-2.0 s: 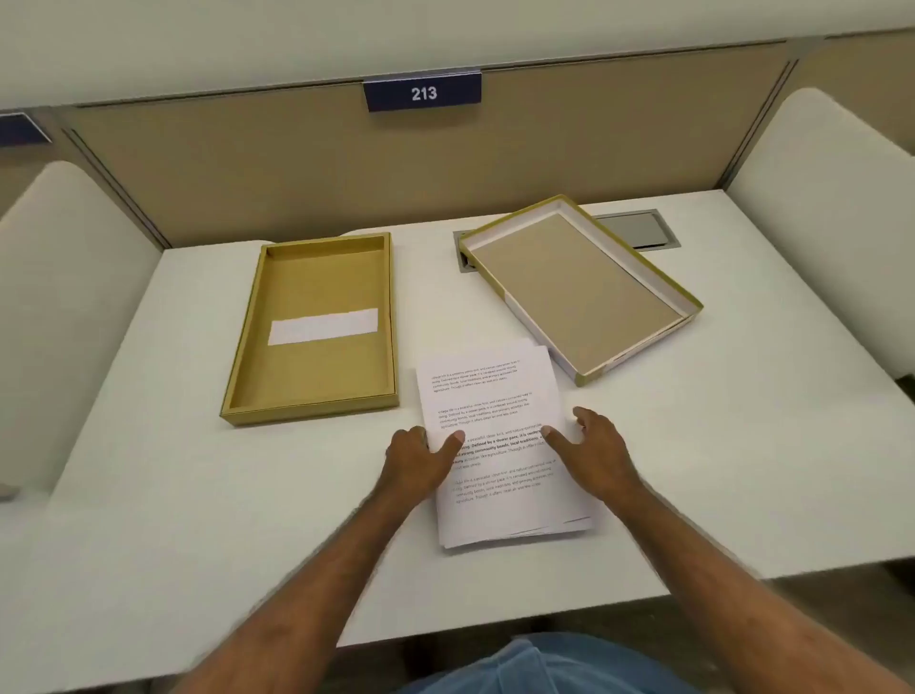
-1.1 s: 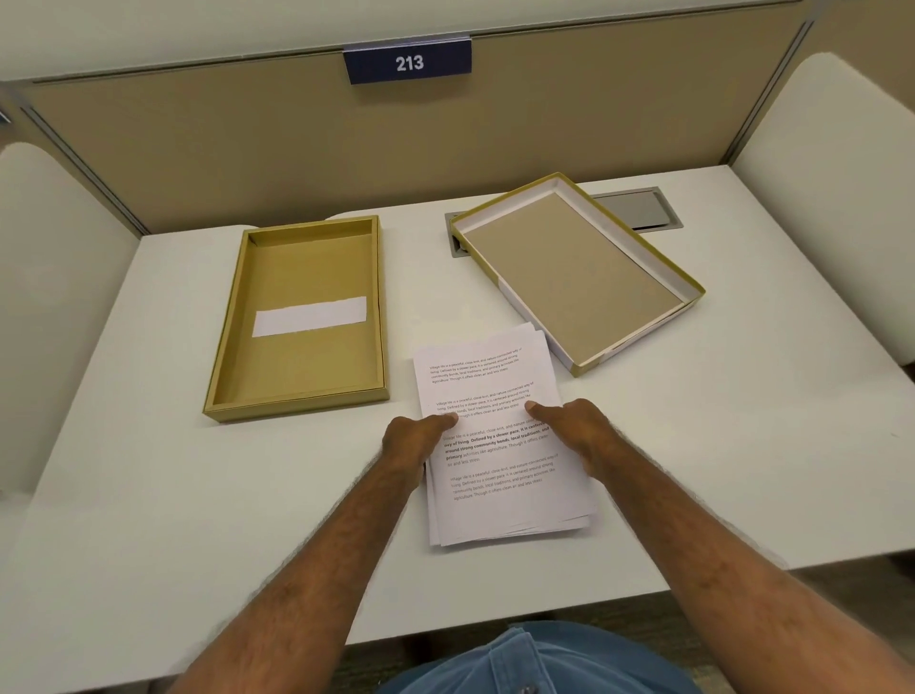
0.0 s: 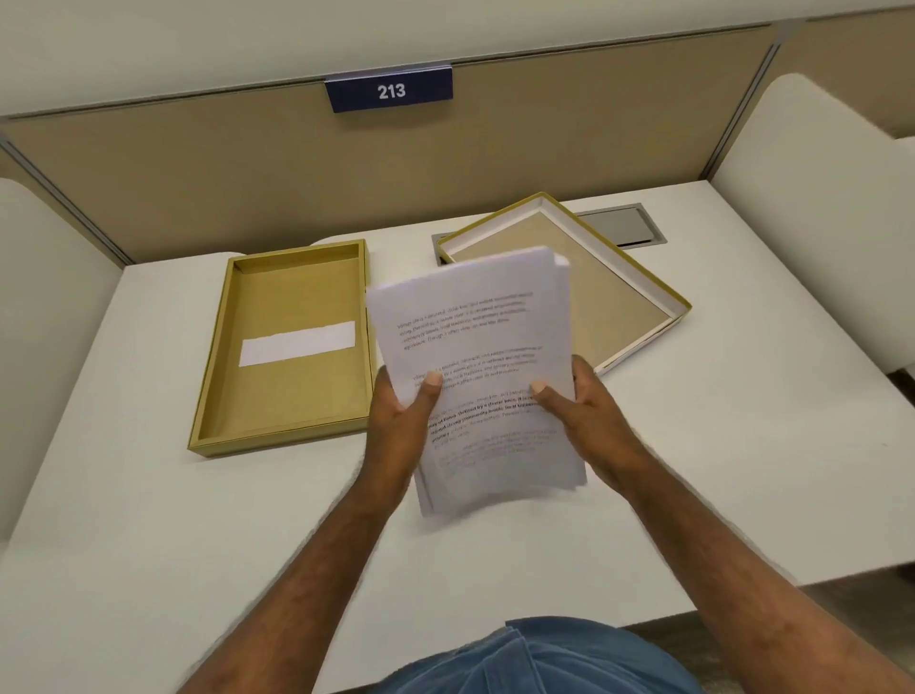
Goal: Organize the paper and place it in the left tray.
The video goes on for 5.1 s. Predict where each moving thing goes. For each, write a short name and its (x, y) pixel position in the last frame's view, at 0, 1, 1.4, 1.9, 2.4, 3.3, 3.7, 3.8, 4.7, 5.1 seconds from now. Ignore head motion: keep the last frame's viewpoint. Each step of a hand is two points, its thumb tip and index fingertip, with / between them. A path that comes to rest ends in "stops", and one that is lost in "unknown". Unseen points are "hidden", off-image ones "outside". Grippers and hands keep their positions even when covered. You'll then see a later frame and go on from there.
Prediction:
stack of printed white paper: (482, 389) (504, 392) (499, 387) (475, 396) (337, 346) (289, 332) stops
left hand: (437, 373)/(424, 356) (459, 406)/(419, 357) (452, 430)/(435, 397) (433, 447)/(424, 428) (291, 383)/(296, 383) (260, 374)/(245, 371) (274, 422)/(230, 352) (267, 423)/(228, 347) (258, 420)/(231, 361) (260, 423)/(233, 362)
right hand: (534, 384)/(537, 366) (552, 400)/(556, 366) (542, 421)/(537, 390) (516, 418)/(506, 398) (378, 361)/(376, 354) (309, 338)/(335, 335) (321, 373)/(348, 349) (321, 385)/(348, 353) (334, 401)/(317, 346) (329, 407)/(317, 351)

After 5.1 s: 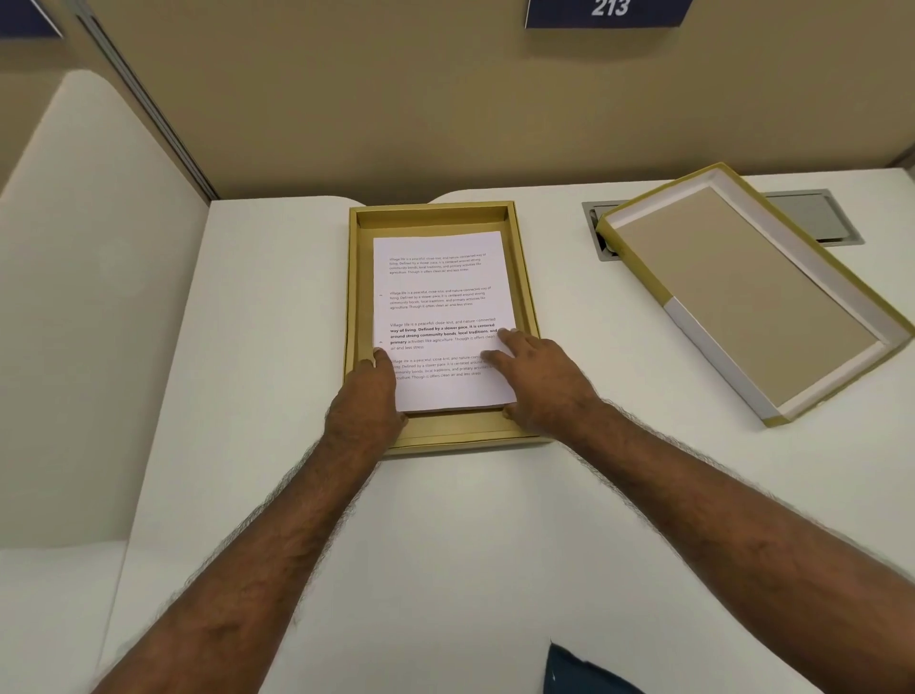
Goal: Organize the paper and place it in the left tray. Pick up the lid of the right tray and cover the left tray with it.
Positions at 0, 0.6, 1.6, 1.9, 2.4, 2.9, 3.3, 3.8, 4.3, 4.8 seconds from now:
yellow cardboard box lid: (748, 292) (748, 292) (748, 292) (748, 292) (748, 292) (743, 292) (734, 298) (738, 297) (725, 236) (658, 185)
left hand: (410, 424)/(376, 346) (410, 291)/(373, 282) (500, 314)/(470, 293) (625, 337)/(598, 329) (744, 327)/(713, 360) (706, 358)/(707, 350) (694, 357)/(687, 346) (683, 320)/(669, 343) (634, 327)/(631, 357) (551, 321)/(563, 324)
right hand: (500, 416)/(483, 345) (455, 288)/(491, 255) (602, 333)/(622, 298) (725, 368)/(744, 341) (851, 364)/(872, 350) (855, 352)/(875, 335) (818, 369)/(823, 343) (764, 373)/(740, 360) (908, 267)/(864, 248) (888, 221)/(864, 197)

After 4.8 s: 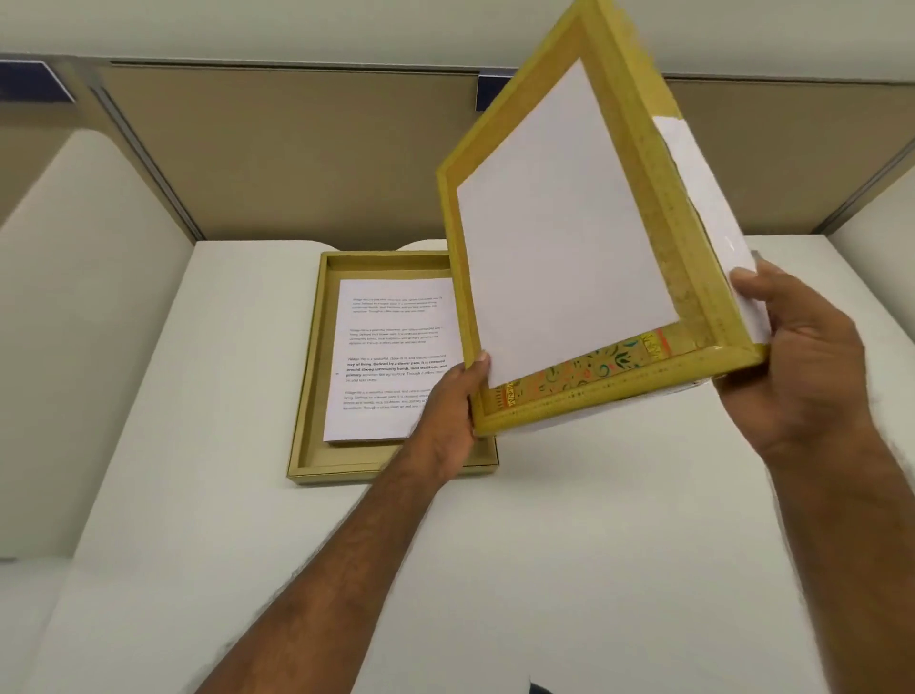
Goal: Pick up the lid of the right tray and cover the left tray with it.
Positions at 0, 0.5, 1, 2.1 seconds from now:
yellow cardboard box lid: (579, 243) (443, 286) (400, 342) (398, 355)
left hand: (483, 357)/(497, 360) (349, 357)/(342, 356) (313, 391)/(312, 403) (323, 401)/(311, 364)
right hand: (727, 282)/(710, 262) (563, 361)/(533, 353) (484, 382)/(485, 419) (457, 396)/(472, 360)

